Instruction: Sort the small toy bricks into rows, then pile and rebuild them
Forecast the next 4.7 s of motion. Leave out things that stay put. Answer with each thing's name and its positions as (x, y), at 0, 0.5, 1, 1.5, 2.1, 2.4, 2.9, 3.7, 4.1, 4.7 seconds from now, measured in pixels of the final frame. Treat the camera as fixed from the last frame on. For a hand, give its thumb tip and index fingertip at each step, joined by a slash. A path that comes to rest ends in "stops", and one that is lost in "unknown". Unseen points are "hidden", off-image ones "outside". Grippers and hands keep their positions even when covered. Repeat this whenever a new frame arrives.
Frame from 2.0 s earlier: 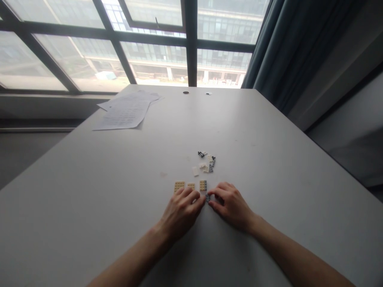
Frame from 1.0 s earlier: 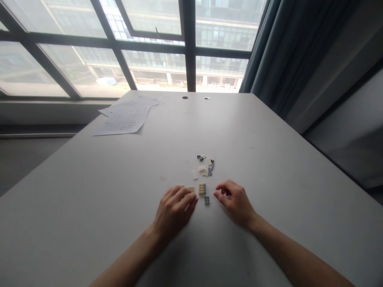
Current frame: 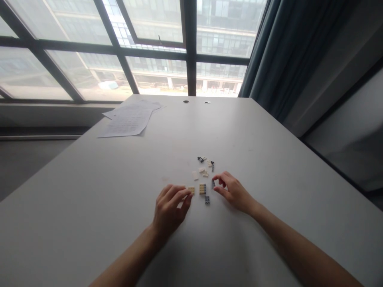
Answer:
gray wedge plate: (213, 183) (209, 211) (208, 214) (209, 215) (208, 209) (209, 211) (207, 216) stops
left hand: (189, 196)/(191, 196) (195, 214)/(205, 214) (191, 202)/(198, 201) (196, 211)/(204, 209) (203, 213)/(210, 206) (200, 212)/(208, 207) (192, 205)/(199, 204) (186, 193)/(190, 192) (179, 180)/(181, 176) (198, 162)/(203, 161)
right hand: (215, 187)/(213, 183) (212, 215)/(208, 208) (211, 220)/(207, 212) (211, 221)/(207, 213) (211, 205)/(212, 218) (211, 213)/(206, 214) (210, 222)/(206, 213) (222, 194)/(219, 191) stops

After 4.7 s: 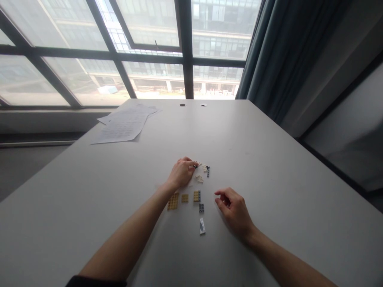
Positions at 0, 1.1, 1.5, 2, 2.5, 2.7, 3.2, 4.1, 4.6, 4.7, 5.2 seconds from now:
white wedge plate: hidden (194, 166) (196, 166) (191, 190) (190, 222) (189, 225) (199, 223) stops
left hand: (193, 167)/(199, 166) (196, 166)/(193, 166) (200, 165)/(199, 165) (191, 187)/(194, 183) (189, 224)/(191, 221) (182, 221)/(190, 213) (195, 225)/(200, 220) (194, 227)/(199, 224) (193, 227)/(198, 222) (193, 227)/(197, 222) (192, 227)/(196, 225)
right hand: (218, 199)/(215, 196) (217, 200)/(214, 197) (218, 199)/(215, 194) (217, 202)/(214, 196) (206, 229)/(201, 222) (205, 238)/(200, 225) (206, 229)/(204, 225) (206, 228)/(205, 223) (207, 225)/(205, 218) (209, 216)/(207, 209) (213, 184)/(209, 180)

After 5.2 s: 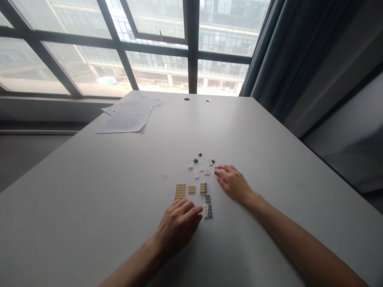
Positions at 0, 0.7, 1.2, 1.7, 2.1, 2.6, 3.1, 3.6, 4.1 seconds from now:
gray wedge plate: (216, 171) (227, 184) (216, 207) (213, 209) stops
left hand: (199, 215)/(203, 214) (199, 216)/(203, 215) (204, 223)/(210, 216) stops
right hand: (219, 177)/(214, 173) (232, 179)/(229, 181) (215, 214)/(217, 212) (215, 216)/(216, 214) (214, 217)/(215, 215) (213, 218)/(213, 212) (212, 217)/(212, 211) (213, 217)/(212, 210) (213, 214)/(212, 207)

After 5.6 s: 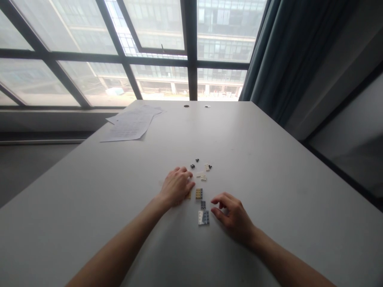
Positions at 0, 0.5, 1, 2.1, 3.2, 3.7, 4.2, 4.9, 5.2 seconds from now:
smooth white tile: (192, 179) (177, 183) (162, 195) (170, 225) (172, 222) stops
smooth white tile: (198, 175) (198, 175) (197, 176) (178, 227) (175, 221) stops
small white brick: (188, 173) (188, 173) (188, 173) (188, 173) (188, 173) (188, 173) (188, 172) (183, 207) (173, 225)
left hand: (194, 181)/(193, 178) (173, 185)/(182, 183) (156, 198)/(169, 194) (169, 232)/(175, 222) (171, 226)/(176, 217) (180, 186)/(180, 178) (189, 173)/(189, 174) (182, 209)/(185, 209) (170, 224)/(176, 223)
right hand: (214, 209)/(212, 206) (210, 189)/(211, 185) (198, 175)/(197, 174) (184, 232)/(181, 230) (186, 220)/(186, 210) (217, 196)/(216, 192) stops

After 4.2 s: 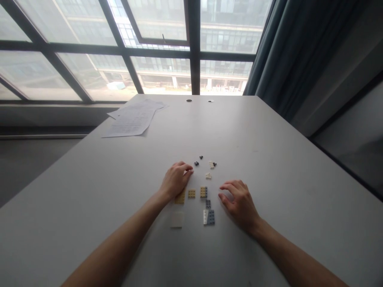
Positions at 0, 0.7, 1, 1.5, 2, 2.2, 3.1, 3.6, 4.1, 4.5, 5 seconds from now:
small white brick: (191, 170) (187, 206) (177, 225) (179, 241) stops
cream brick assembly: (208, 175) (208, 175) (208, 175) (208, 175) (208, 175) (208, 175) (202, 188) (201, 202) (187, 250) (181, 257) (181, 256)
left hand: (192, 171)/(193, 172) (186, 208)/(189, 208) (175, 224)/(180, 223) (177, 243)/(177, 245) (174, 235)/(178, 229) (178, 211)/(180, 209) (194, 196)/(198, 186) (197, 205)/(200, 200) (173, 210)/(174, 212) (173, 208)/(175, 208) (172, 199)/(173, 200)
right hand: (222, 193)/(220, 191) (222, 195)/(220, 192) (222, 194)/(220, 192) (222, 194)/(220, 192) (222, 195)/(220, 193) (220, 193)/(218, 187) (203, 186)/(203, 193) (202, 198)/(204, 207) (192, 254)/(196, 259) (187, 263)/(195, 269) (213, 189)/(209, 183)

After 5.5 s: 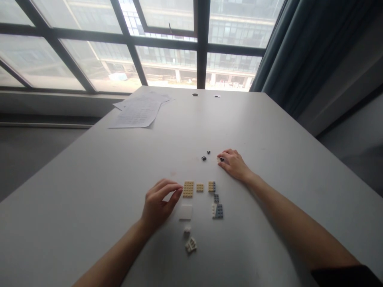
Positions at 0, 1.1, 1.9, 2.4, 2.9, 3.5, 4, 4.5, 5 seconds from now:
white studded plate: (220, 160) (208, 209) (210, 211) (212, 212) stops
dark gray brick piece: (203, 158) (203, 158) (203, 158) (203, 158) (203, 158) (204, 157) (217, 188) hidden hidden
left hand: (180, 190)/(182, 191) (185, 199)/(188, 198) (207, 249)/(211, 216) (209, 250)/(214, 216) (200, 229)/(205, 207) (204, 159)/(207, 154) (220, 190)/(218, 187) (230, 240)/(221, 234) (229, 242)/(220, 235)
right hand: (219, 163)/(217, 157) (210, 214)/(208, 203) (215, 219)/(213, 212) (216, 216)/(216, 215) (222, 203)/(220, 205) (227, 192)/(225, 190) (228, 190)/(225, 190) (228, 190)/(226, 190) (225, 186)/(224, 177)

